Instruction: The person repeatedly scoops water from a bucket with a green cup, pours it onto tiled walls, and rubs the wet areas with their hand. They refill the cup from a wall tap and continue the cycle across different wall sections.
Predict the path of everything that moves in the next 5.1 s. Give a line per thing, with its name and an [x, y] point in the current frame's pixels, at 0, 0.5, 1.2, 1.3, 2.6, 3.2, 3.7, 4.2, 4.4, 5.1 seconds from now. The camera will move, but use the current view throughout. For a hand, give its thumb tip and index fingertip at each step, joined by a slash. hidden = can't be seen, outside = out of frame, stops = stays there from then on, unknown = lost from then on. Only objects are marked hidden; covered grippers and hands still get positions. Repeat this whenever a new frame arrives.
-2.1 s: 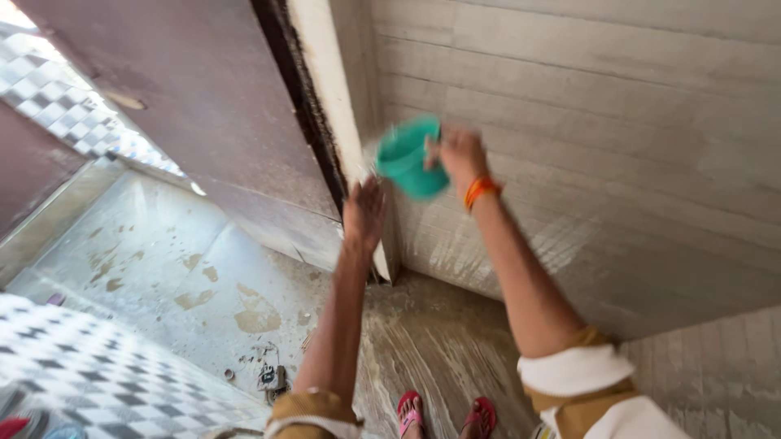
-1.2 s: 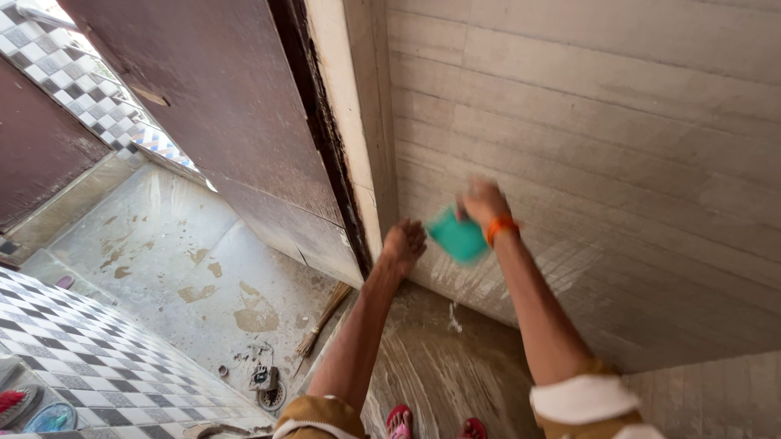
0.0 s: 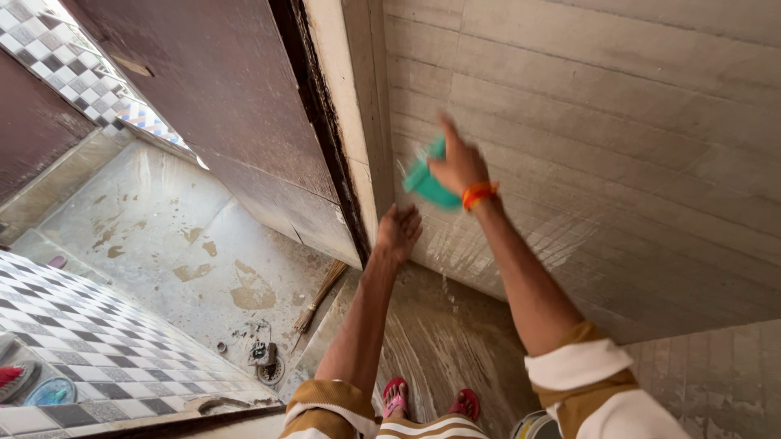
green plastic mug: [428, 178] [437, 152] [405, 173] [404, 130] [385, 228] [518, 341] outside outside outside outside
left hand: [392, 208]/[413, 208] [386, 189]/[403, 188] [384, 233]/[393, 232] [379, 235]/[390, 230] [350, 196]/[365, 191] [398, 265]/[410, 264] [586, 350]/[599, 359] outside outside outside
right hand: [435, 163]/[448, 117] [467, 151]/[465, 135] [414, 153]/[414, 154] [423, 122]/[422, 107] [396, 201]/[407, 195] [542, 337]/[539, 344] outside outside outside outside

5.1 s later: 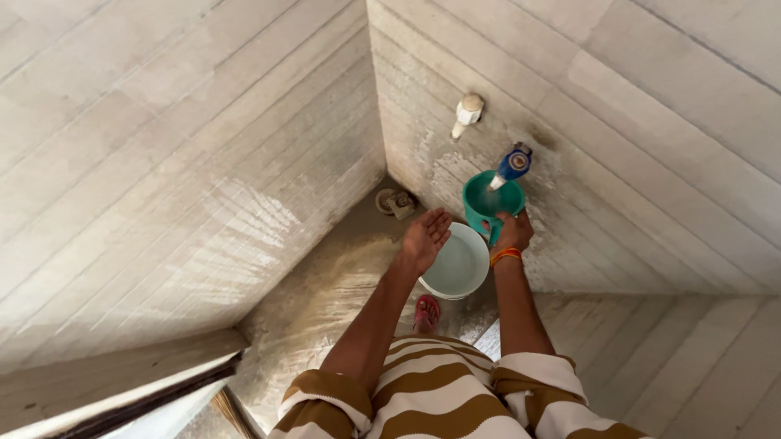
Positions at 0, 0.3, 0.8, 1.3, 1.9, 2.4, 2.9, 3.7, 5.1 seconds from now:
green plastic mug: [493, 204] [482, 203] [397, 238] [315, 247] outside [281, 213] outside [300, 213] [463, 204]
left hand: [429, 212]/[443, 210] [408, 222]/[423, 218] [337, 274]/[351, 262] [248, 333]/[264, 316] [210, 357]/[224, 337] [207, 373]/[219, 353] [201, 365]/[213, 344] [175, 286]/[194, 259] [399, 202]/[417, 197]
right hand: [497, 215]/[513, 197] [489, 214]/[502, 196] [408, 247]/[408, 232] [313, 220]/[319, 226] outside [251, 184]/[259, 172] [6, 221]/outside [326, 235]/[335, 211] [474, 218]/[489, 206]

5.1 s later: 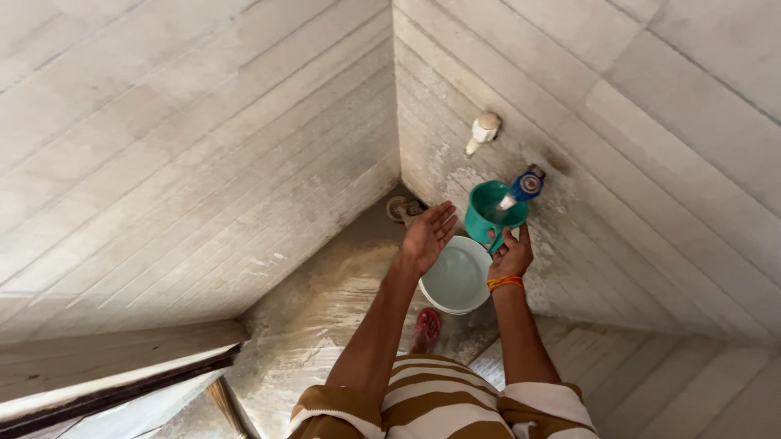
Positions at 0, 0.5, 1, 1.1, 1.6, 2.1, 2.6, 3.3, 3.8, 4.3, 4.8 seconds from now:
green plastic mug: [495, 212] [430, 220] [283, 295] [253, 320] [167, 333] outside outside outside outside outside [16, 339]
left hand: [434, 206]/[450, 203] [393, 226]/[399, 219] [264, 299]/[265, 284] [232, 326]/[232, 309] [130, 326]/[165, 304] [48, 243]/[85, 214] [93, 224]/[119, 210] [150, 287]/[166, 275] [108, 295]/[134, 276] [83, 292]/[109, 270] [91, 358]/[105, 335]
right hand: [507, 227]/[522, 216] [450, 236]/[457, 212] [297, 312]/[295, 277] [264, 351]/[260, 304] [148, 350]/[139, 336] outside outside outside unknown

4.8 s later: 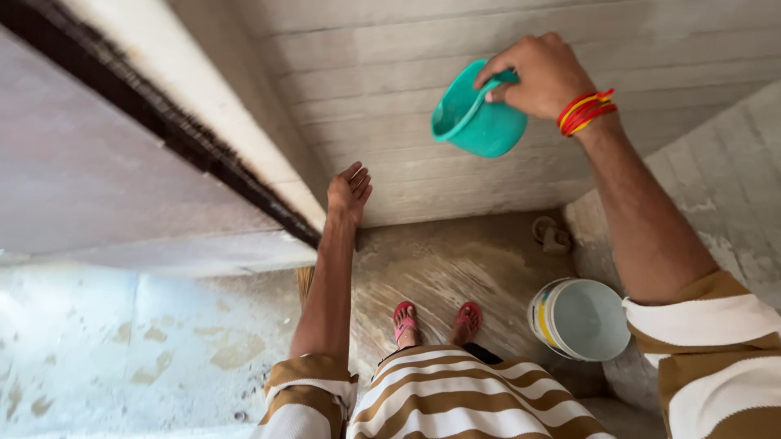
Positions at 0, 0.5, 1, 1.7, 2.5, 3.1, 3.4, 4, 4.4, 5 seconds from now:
green plastic mug: [480, 112] [321, 106] [297, 70] [355, 128] [355, 111] [375, 253] [380, 247] [439, 237] [532, 231] [605, 253]
left hand: [348, 171]/[359, 162] [277, 168]/[274, 162] [288, 165]/[282, 159] [312, 176]/[315, 173] [306, 182]/[301, 169] [305, 228]/[306, 220] [310, 245]/[316, 240] [332, 240]/[338, 236] [440, 224]/[443, 218] [551, 223]/[551, 225]
right hand: [488, 97]/[479, 80] [319, 83]/[298, 74] [268, 9]/[282, 1] [337, 95]/[325, 90] [344, 140]/[334, 129] [380, 246]/[381, 232] [389, 243]/[393, 233] [450, 225]/[456, 214] [557, 220]/[557, 212] [629, 247]/[632, 242]

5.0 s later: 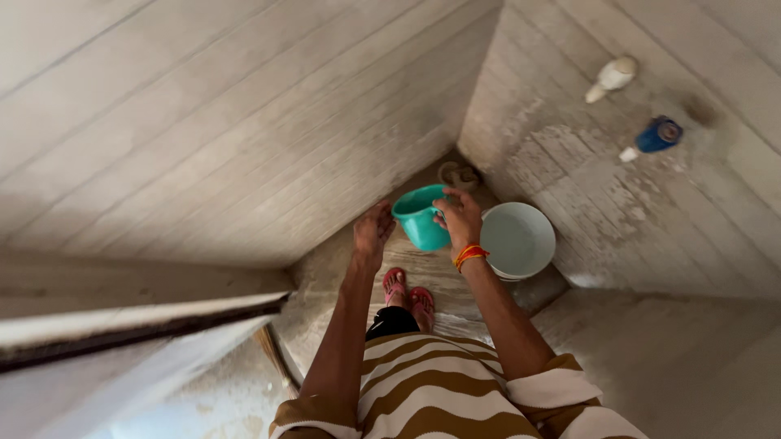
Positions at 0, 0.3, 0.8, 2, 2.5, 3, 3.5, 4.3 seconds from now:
green plastic mug: [423, 217] [448, 221] [522, 204] [623, 158] [633, 186] [668, 186] [611, 204] [586, 187]
left hand: [377, 208]/[387, 204] [397, 204]/[407, 203] [450, 185]/[460, 187] [598, 144]/[605, 138] [593, 137]/[594, 130] [616, 136]/[617, 130] [652, 107]/[678, 82] [586, 138]/[584, 152]
right hand: [437, 202]/[443, 192] [468, 204]/[485, 202] [537, 207]/[547, 208] [631, 163]/[648, 156] [639, 183]/[655, 186] [631, 182]/[651, 165] [599, 202]/[628, 199] [574, 204]/[588, 201]

